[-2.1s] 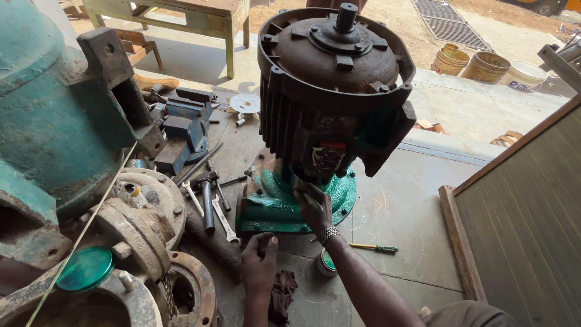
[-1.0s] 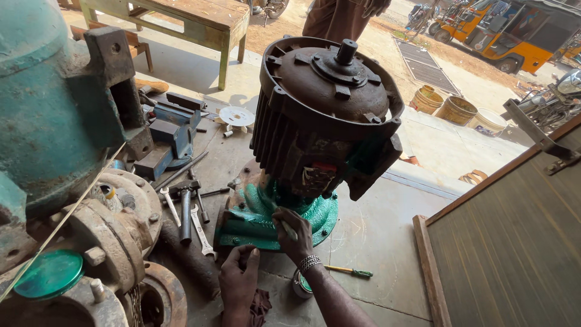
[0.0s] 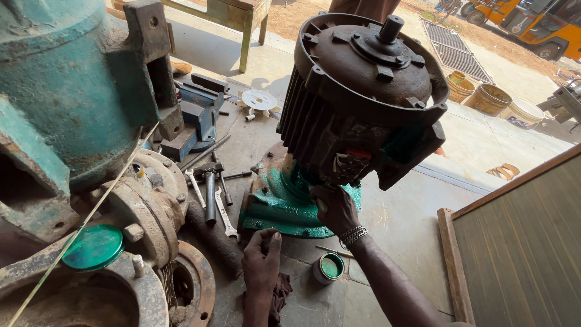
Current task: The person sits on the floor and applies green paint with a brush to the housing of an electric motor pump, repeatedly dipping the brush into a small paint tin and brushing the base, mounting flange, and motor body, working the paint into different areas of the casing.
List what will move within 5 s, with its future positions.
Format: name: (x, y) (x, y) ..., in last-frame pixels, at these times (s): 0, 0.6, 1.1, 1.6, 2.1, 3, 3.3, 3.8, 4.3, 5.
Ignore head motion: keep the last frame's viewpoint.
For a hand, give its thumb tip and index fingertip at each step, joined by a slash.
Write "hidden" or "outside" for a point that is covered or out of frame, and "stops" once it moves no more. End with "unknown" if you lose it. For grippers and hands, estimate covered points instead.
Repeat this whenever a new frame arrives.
green-handled paintbrush: (319, 201) (308, 211) (316, 215) (315, 203) (349, 207) (303, 207) (303, 196) (294, 201) (287, 208) (298, 209)
left hand: (277, 234)/(275, 232) (276, 236)/(275, 237) (279, 235)/(277, 235) (280, 234)/(279, 234) (284, 235)/(283, 235) (288, 238)/(286, 238) (282, 234)/(281, 235) (282, 232)/(281, 232) (271, 226)/(269, 224) (267, 227)/(267, 225)
right hand: (321, 202)/(315, 196) (310, 209)/(306, 204) (312, 210)/(311, 206) (317, 203)/(312, 196) (333, 203)/(339, 197) (304, 202)/(301, 193) (305, 203)/(302, 193) (298, 202)/(295, 194) (289, 211)/(288, 200) (293, 209)/(299, 204)

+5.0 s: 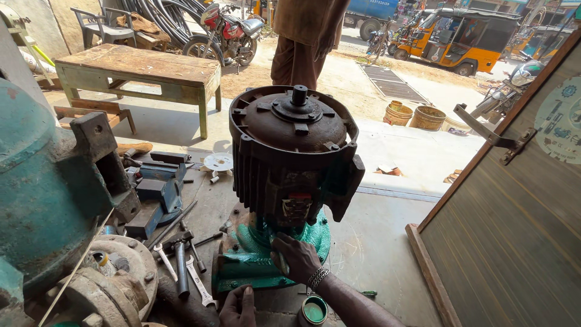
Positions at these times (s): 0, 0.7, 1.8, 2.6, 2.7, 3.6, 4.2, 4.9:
green-handled paintbrush: (277, 252) (274, 255) (275, 261) (287, 238) (286, 236) (280, 235) (283, 249) (276, 252)
left hand: (250, 278)/(251, 277) (253, 285)/(254, 284) (253, 297)/(256, 298) (254, 286)/(256, 287) (254, 286)/(256, 287) stops
right hand: (272, 253)/(277, 247) (270, 258)/(273, 250) (272, 263)/(272, 254) (278, 235)/(280, 229) (273, 230)/(275, 221) (276, 236)/(273, 227) (281, 247)/(279, 234) (272, 247)/(275, 245)

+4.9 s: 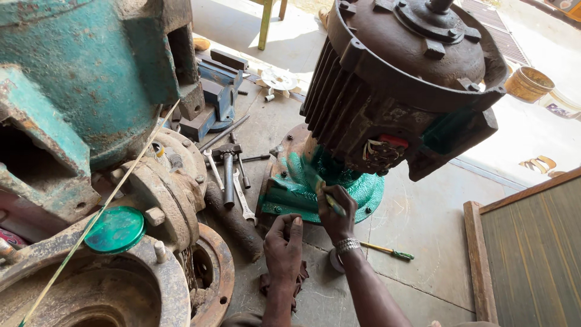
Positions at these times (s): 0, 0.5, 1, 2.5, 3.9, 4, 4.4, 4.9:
green-handled paintbrush: (326, 193) (371, 189) (372, 203) (401, 218) (375, 248) (373, 249) (371, 252) (377, 249)
left hand: (299, 217)/(300, 218) (297, 220)/(297, 220) (292, 225)/(293, 224) (295, 226)/(285, 217) (302, 232)/(291, 226) (301, 232)/(291, 226) (302, 232)/(293, 229) (303, 232)/(294, 229)
right hand: (323, 187)/(326, 187) (364, 191)/(366, 188) (366, 207)/(366, 201) (395, 219)/(401, 216) (373, 243)/(382, 240) (372, 245)/(381, 242) (371, 251)/(378, 246) (377, 248)/(385, 244)

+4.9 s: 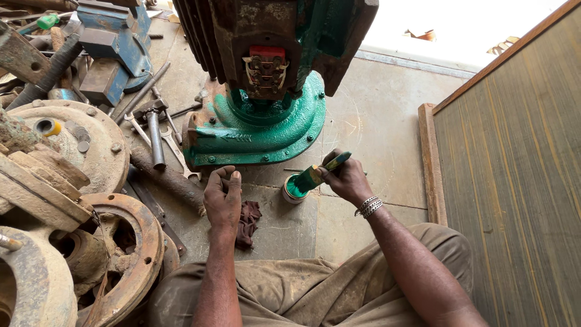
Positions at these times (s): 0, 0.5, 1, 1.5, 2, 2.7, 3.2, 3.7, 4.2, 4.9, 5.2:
green-handled paintbrush: (320, 172) (327, 166) (321, 171) (324, 170) (324, 171) (328, 167) (380, 108) (301, 78) (294, 69) (313, 80) (354, 76)
left hand: (238, 172)/(233, 172) (237, 173)/(233, 171) (237, 174)/(232, 173) (235, 175)/(231, 173) (235, 175)/(232, 173) (236, 173)/(233, 170) (237, 169)/(234, 167) (233, 167)/(229, 165) (230, 169)/(230, 166) (231, 167)/(230, 164) (220, 165)/(221, 162)
right hand: (319, 170)/(327, 164) (327, 163)/(333, 160) (322, 165)/(331, 162) (322, 166)/(331, 162) (324, 167)/(331, 163) (327, 163)/(334, 159) (398, 115)/(398, 105) (299, 88)/(308, 84) (297, 86)/(306, 89) (316, 97)/(320, 99) (345, 80)/(351, 82)

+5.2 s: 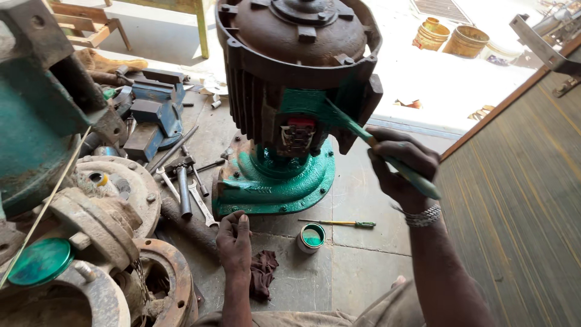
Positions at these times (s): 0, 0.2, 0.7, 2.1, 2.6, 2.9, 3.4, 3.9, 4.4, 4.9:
green-handled paintbrush: (372, 142) (333, 143) (323, 128) (366, 124) (350, 135) (353, 135) (341, 174) (332, 189) (362, 156) (362, 156)
right hand: (365, 145)/(370, 146) (337, 153)/(341, 152) (333, 140)/(332, 135) (364, 132)/(369, 133) (356, 151)/(358, 148) (353, 146)/(354, 144) (337, 179)/(343, 183) (327, 193)/(330, 194) (357, 163)/(364, 167) (355, 169)/(362, 176)

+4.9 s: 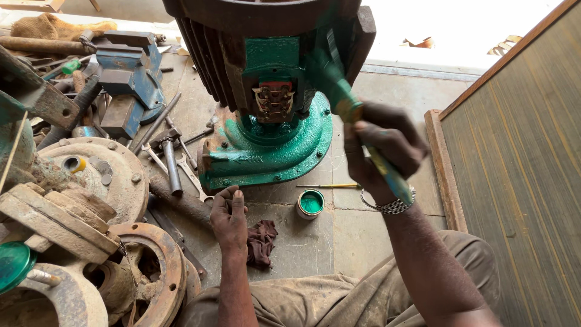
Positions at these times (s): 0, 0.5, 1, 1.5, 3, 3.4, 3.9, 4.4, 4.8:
green-handled paintbrush: (354, 113) (339, 136) (333, 149) (334, 157) (364, 99) (343, 77) (333, 93) (305, 94) (333, 83)
right hand: (347, 129)/(354, 137) (335, 140)/(341, 144) (323, 153)/(326, 151) (326, 157)/(332, 158) (349, 104)/(360, 109) (333, 74)/(347, 81) (333, 92)/(345, 98) (298, 111)/(304, 113) (319, 99)/(326, 103)

